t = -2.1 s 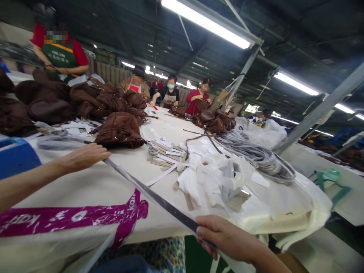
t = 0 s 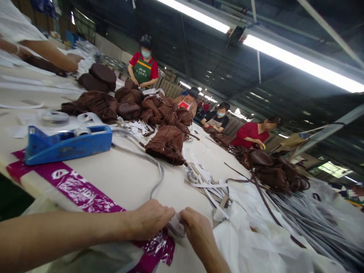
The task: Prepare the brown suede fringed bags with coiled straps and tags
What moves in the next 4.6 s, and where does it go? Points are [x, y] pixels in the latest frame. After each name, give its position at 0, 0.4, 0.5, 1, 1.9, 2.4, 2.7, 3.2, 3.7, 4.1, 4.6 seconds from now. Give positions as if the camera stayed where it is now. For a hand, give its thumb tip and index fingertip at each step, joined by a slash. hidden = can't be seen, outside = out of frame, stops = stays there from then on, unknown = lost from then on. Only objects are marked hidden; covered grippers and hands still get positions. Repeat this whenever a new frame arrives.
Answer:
grey paper-wrapped bag strap: [174, 223] [176, 226] [177, 227] [180, 230] [185, 236] [188, 228] [188, 227] [187, 227] [187, 225] [187, 227] [189, 228]
left hand: [160, 223]/[166, 223] [167, 221]/[169, 222] [171, 224]/[171, 223] [175, 234]/[179, 229] [179, 240]/[182, 236] [180, 238]/[181, 234] [177, 237]/[181, 235] [178, 238]/[182, 234] [178, 243]/[184, 236] [177, 236]/[180, 236] [178, 240]/[184, 237]
right hand: [186, 221]/[181, 228] [182, 223]/[181, 240] [182, 226]/[182, 236] [191, 237]/[183, 236] [190, 242]/[186, 246] [188, 242]/[185, 243] [191, 242]/[186, 241] [189, 240]/[185, 239] [187, 243]/[185, 244] [189, 245]/[187, 246] [193, 238]/[189, 237]

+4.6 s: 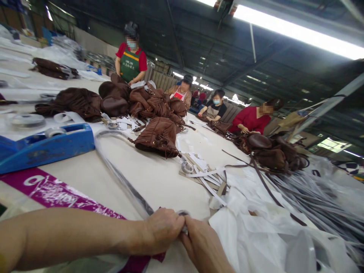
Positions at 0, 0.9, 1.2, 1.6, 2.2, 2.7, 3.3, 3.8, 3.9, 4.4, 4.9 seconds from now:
grey paper-wrapped bag strap: [183, 219] [180, 219] [180, 221] [178, 221] [177, 218] [175, 220] [177, 213] [176, 215] [176, 217] [173, 207] [169, 205]
left hand: [172, 233]/[178, 229] [172, 229]/[173, 227] [172, 230]/[172, 227] [170, 231]/[171, 228] [169, 235]/[171, 229] [168, 234]/[170, 228] [167, 231]/[170, 228] [169, 233]/[174, 225] [171, 238]/[176, 231] [165, 221]/[167, 221] [162, 224]/[167, 220]
right hand: [187, 229]/[183, 229] [184, 234]/[181, 235] [185, 235]/[181, 237] [181, 235]/[181, 239] [181, 235]/[179, 235] [179, 237]/[179, 242] [188, 231]/[179, 226] [186, 231]/[176, 228] [187, 233]/[179, 231] [179, 225]/[172, 222] [180, 218]/[173, 219]

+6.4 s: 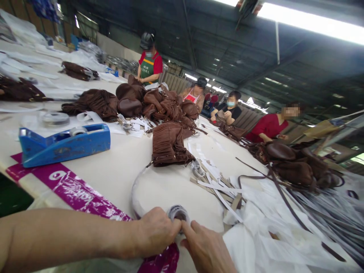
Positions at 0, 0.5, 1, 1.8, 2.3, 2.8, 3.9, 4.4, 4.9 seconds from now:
grey paper-wrapped bag strap: [179, 216] [175, 216] [178, 219] [183, 215] [181, 211] [176, 209] [174, 196] [174, 161] [175, 156]
brown suede fringed bag: [169, 145] [169, 145] [169, 145] [169, 145] [168, 147] [163, 151] [163, 151] [160, 140] [160, 139]
left hand: [170, 238]/[174, 233] [172, 241]/[173, 233] [170, 237]/[177, 229] [175, 233]/[175, 229] [174, 229]/[174, 221] [170, 225]/[167, 219] [169, 205]/[167, 205] [174, 154]/[174, 161] [171, 164]/[171, 167]
right hand: [190, 239]/[182, 228] [173, 251]/[178, 208] [184, 235]/[178, 237] [187, 234]/[180, 231] [183, 228]/[180, 227] [179, 220]/[175, 222] [179, 205]/[172, 203] [183, 166]/[181, 165] [179, 156]/[186, 156]

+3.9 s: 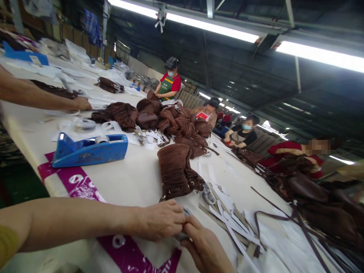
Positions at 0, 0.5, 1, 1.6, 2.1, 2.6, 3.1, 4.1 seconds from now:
grey paper-wrapped bag strap: [183, 223] [187, 184] [189, 177] [181, 169] [179, 165] [182, 172] [184, 184] [177, 177]
brown suede fringed bag: [177, 171] [176, 159] [175, 157] [179, 163] [181, 166] [178, 163] [173, 166] [173, 166]
tan cardboard strip: hidden hidden hidden hidden [213, 189] [215, 189] [195, 206] [172, 188]
left hand: [177, 233]/[175, 232] [189, 176]/[187, 183] [185, 186]/[183, 190] [181, 167]/[180, 174] [180, 164]/[178, 170] [182, 168]/[181, 178] [183, 177]/[185, 186] [172, 170]/[178, 174]
right hand: [187, 236]/[179, 231] [198, 192]/[194, 189] [194, 179]/[200, 179] [212, 187]/[206, 192] [217, 195]/[219, 195] [214, 196]/[212, 197] [199, 214]/[195, 219] [173, 207]/[167, 186]

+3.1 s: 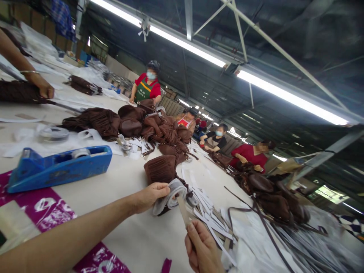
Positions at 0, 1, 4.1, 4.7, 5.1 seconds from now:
grey paper-wrapped bag strap: [175, 195] [166, 188] [174, 203] [172, 203] [176, 208]
tan cardboard strip: [185, 215] [161, 200] [155, 210] [168, 224] [199, 225]
left hand: [174, 189]/[175, 197] [160, 181]/[167, 185] [171, 191]/[173, 204] [172, 191]/[172, 200] [175, 197]/[176, 206]
right hand: [189, 222]/[184, 227] [162, 219]/[158, 198] [157, 221]/[157, 203] [173, 222]/[172, 215] [203, 225]/[201, 228]

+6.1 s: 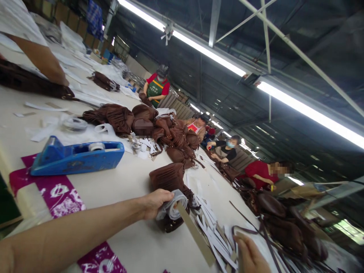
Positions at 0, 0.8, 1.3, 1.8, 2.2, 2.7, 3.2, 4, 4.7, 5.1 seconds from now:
grey paper-wrapped bag strap: [176, 206] [177, 207] [180, 208] [184, 213] [184, 215] [183, 215] [179, 209] [191, 232] [191, 226] [193, 224]
tan cardboard strip: [195, 234] [183, 218] [185, 221] [190, 232] [189, 230] [182, 228] [191, 245] [187, 251] [181, 237] [184, 237]
left hand: [180, 197]/[176, 205] [180, 198]/[177, 205] [182, 199]/[177, 209] [186, 204]/[184, 215] [184, 203]/[183, 216] [184, 205]/[179, 216] [182, 200]/[178, 209] [186, 237]/[184, 242] [185, 234]/[184, 239] [190, 240]/[190, 236]
right hand: [237, 238]/[237, 239] [183, 221]/[183, 209] [183, 225]/[181, 226] [191, 237]/[191, 219] [188, 232]/[189, 220] [181, 228]/[179, 221] [233, 246]/[238, 241] [187, 236]/[178, 243] [191, 234]/[186, 226] [196, 235]/[189, 225]

